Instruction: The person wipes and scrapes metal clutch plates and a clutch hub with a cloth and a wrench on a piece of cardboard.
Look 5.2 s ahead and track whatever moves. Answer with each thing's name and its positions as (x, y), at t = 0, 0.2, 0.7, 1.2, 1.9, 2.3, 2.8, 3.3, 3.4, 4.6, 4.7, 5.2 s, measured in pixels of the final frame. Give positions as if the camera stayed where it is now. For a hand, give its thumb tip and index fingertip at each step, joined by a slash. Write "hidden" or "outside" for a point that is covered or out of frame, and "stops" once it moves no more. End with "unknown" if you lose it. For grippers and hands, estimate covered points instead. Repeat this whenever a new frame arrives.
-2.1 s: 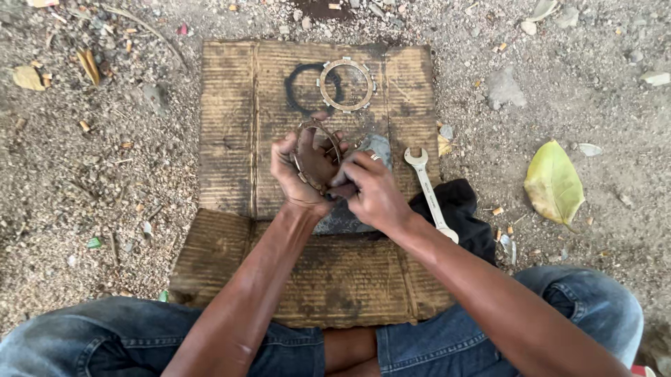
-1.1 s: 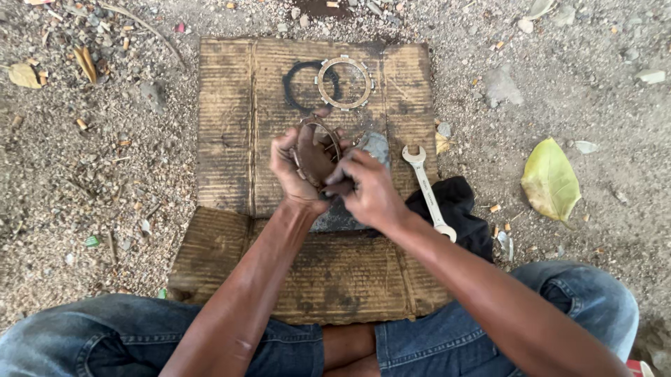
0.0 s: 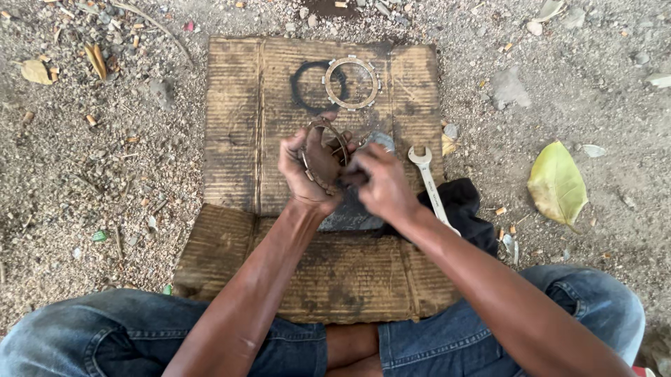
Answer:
folded dark blue sandpaper: (353, 177) (347, 185) (350, 184) (348, 187) (356, 177) (351, 184) (351, 184) (349, 186) (358, 177) (363, 166) (352, 179) (349, 187)
left hand: (295, 131)/(334, 116) (295, 131)/(332, 113) (293, 129)/(333, 113) (294, 130)/(335, 115) (302, 133)/(337, 119) (299, 131)/(339, 114) (299, 129)/(341, 115) (298, 134)/(340, 128) (304, 135)/(343, 126) (285, 120)/(356, 111) (286, 123)/(355, 112) (295, 125)/(348, 124)
right hand: (357, 186)/(349, 177) (353, 188)/(344, 181) (358, 186)/(350, 176) (361, 184)/(350, 179) (366, 183)/(351, 163) (359, 190)/(348, 175) (356, 190)/(346, 180) (355, 191)/(346, 182) (361, 187)/(350, 174) (350, 173)/(351, 162) (343, 184)/(341, 173) (349, 189)/(348, 182)

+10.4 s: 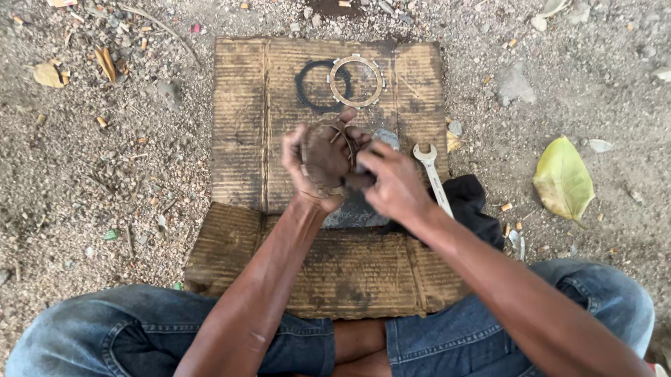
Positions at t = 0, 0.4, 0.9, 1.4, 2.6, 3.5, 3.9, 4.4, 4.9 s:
toothed metal clutch plate: (327, 158) (329, 154) (330, 149) (322, 144) (340, 158) (316, 154) (318, 154) (334, 152) (327, 151)
folded dark blue sandpaper: (360, 179) (377, 160) (391, 139) (391, 187) hidden hidden (414, 156) (358, 176) (340, 174)
black cloth: (461, 210) (461, 210) (461, 210) (461, 210) (385, 184) (445, 214) (450, 201) stops
left hand: (296, 126)/(347, 114) (291, 118)/(352, 105) (294, 113)/(350, 101) (289, 113)/(337, 100) (308, 132)/(358, 111) (273, 127)/(329, 110) (279, 128)/(333, 112) (291, 129)/(321, 120) (303, 130)/(328, 112)
right hand: (366, 184)/(361, 173) (361, 165)/(375, 162) (384, 143)/(389, 128) (408, 148)/(407, 145) (366, 173)/(374, 158) (406, 176)/(423, 169) (402, 159)/(407, 159) (352, 176)/(355, 166) (342, 191)/(336, 174)

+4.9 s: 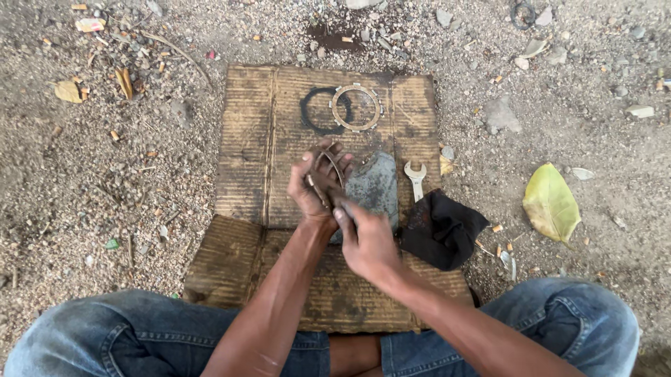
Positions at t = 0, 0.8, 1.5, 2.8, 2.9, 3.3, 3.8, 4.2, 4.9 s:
folded dark blue sandpaper: (338, 199) (341, 206) (347, 200) stops
left hand: (304, 157)/(328, 141) (288, 154)/(323, 139) (288, 151)/(320, 144) (309, 153)/(330, 143) (299, 152)/(325, 141) (308, 154)/(331, 146) (300, 156)/(329, 145) stops
right hand: (339, 216)/(334, 199) (351, 221)/(340, 204) (354, 214)/(349, 204) (357, 211)/(350, 206) (357, 216)/(350, 209) (353, 215)/(349, 205) (353, 213)/(346, 195) stops

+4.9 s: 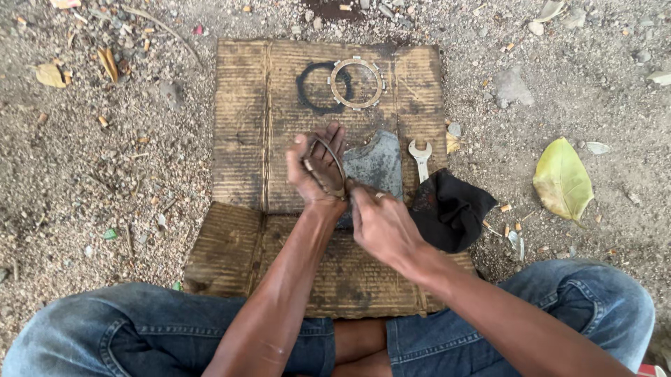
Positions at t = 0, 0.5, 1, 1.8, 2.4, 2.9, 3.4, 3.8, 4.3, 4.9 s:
toothed metal clutch plate: (324, 167) (325, 170) (319, 178) (323, 183) (319, 183) (316, 179) (316, 176) stops
folded dark blue sandpaper: (352, 185) (353, 186) (355, 186) (353, 205) (358, 188) (357, 190) (357, 198) (360, 192) (386, 190) (361, 198)
left hand: (300, 140)/(321, 133) (301, 137)/(322, 135) (281, 144)/(317, 144) (295, 164)/(325, 142) (292, 161)/(327, 134) (285, 156)/(324, 131) (282, 156)/(324, 127) (288, 154)/(323, 126) (289, 150)/(324, 118) (291, 144)/(332, 127)
right hand: (362, 202)/(354, 183) (355, 204)/(353, 196) (360, 214)/(348, 188) (355, 221)/(345, 203) (363, 211)/(348, 196) (366, 211)/(342, 192) (369, 211)/(349, 203) (375, 210)/(354, 198) (372, 192)/(369, 184) (366, 201)/(355, 195)

